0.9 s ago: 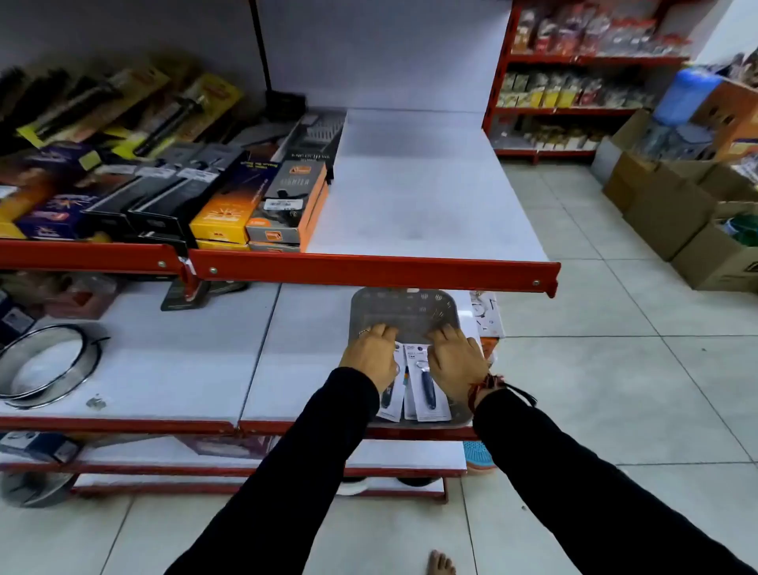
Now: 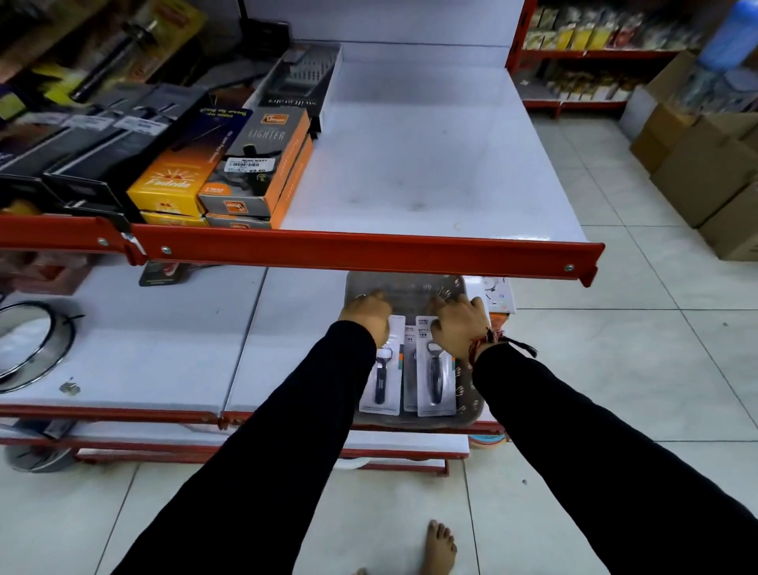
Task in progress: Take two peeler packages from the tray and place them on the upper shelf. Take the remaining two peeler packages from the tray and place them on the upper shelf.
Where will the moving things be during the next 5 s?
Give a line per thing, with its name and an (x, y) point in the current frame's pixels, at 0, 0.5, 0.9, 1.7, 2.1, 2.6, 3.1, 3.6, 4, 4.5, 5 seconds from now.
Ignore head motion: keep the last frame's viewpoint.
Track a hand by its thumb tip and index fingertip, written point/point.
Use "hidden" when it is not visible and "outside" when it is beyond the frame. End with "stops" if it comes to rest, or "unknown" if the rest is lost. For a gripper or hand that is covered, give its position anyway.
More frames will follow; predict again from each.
dark flat-handled opener package: (383, 368) (382, 375) (351, 325) (335, 163) (355, 207) (347, 196) stops
dark round-handled opener package: (436, 368) (440, 376) (461, 328) (410, 168) (410, 199) stops
white opener package: hidden hidden (382, 370) (382, 370) (382, 370) (382, 370) (382, 370) (382, 370) (382, 370) (386, 367) (399, 389)
white opener package: hidden hidden (422, 372) (422, 372) (422, 372) (422, 372) (422, 372) (422, 372) (422, 372) (428, 368) (475, 400)
left hand: (381, 323)/(384, 318) (368, 321)/(375, 314) (328, 227)/(349, 211) (313, 79)/(327, 77) (341, 150)/(352, 130) (360, 134)/(362, 124) (385, 318)/(388, 311) (378, 341)/(382, 325) (383, 343)/(383, 323) (379, 328)/(382, 326) (384, 318)/(395, 289)
right hand: (438, 324)/(435, 307) (448, 337)/(438, 306) (477, 238)/(458, 217) (416, 107)/(407, 90) (413, 149)/(406, 139) (436, 141)/(424, 122) (429, 341)/(425, 326) (426, 342)/(428, 325) (419, 336)/(425, 324) (435, 323)/(425, 315) (495, 325)/(479, 307)

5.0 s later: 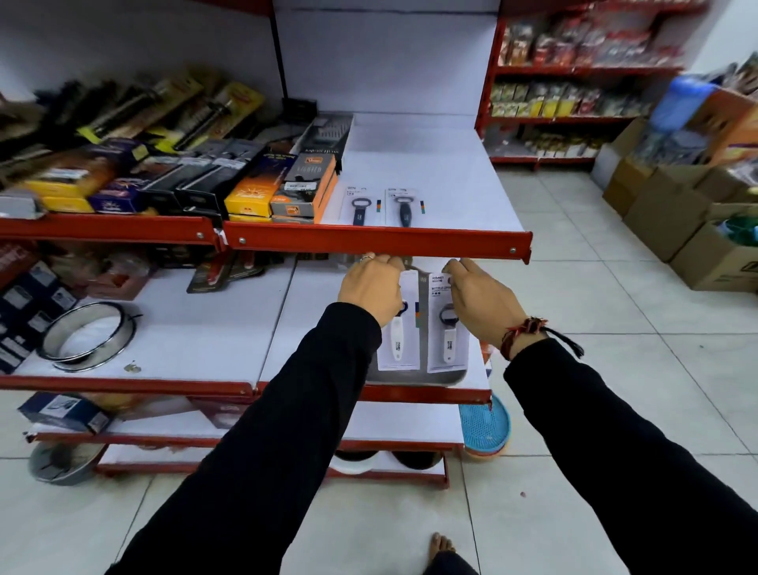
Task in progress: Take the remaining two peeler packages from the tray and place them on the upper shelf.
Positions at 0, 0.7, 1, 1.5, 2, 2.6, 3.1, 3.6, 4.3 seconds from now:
white opener package: (399, 322) (464, 152) (457, 179) (452, 208) (452, 201) stops
white opener package: (448, 324) (513, 149) (499, 181) (491, 214) (492, 212) hidden hidden (491, 214) (484, 212)
left hand: (388, 279)/(395, 264) (453, 121)/(454, 98) (446, 146)/(448, 141) (444, 191)/(446, 176) (400, 172)/(409, 158) (356, 214)/(364, 202) (361, 205)/(363, 198) (464, 215)/(450, 198) (456, 222)/(445, 199)
right hand: (461, 281)/(451, 272) (529, 101)/(518, 97) (508, 140)/(496, 140) (488, 180)/(478, 177) (457, 171)/(449, 167) unknown

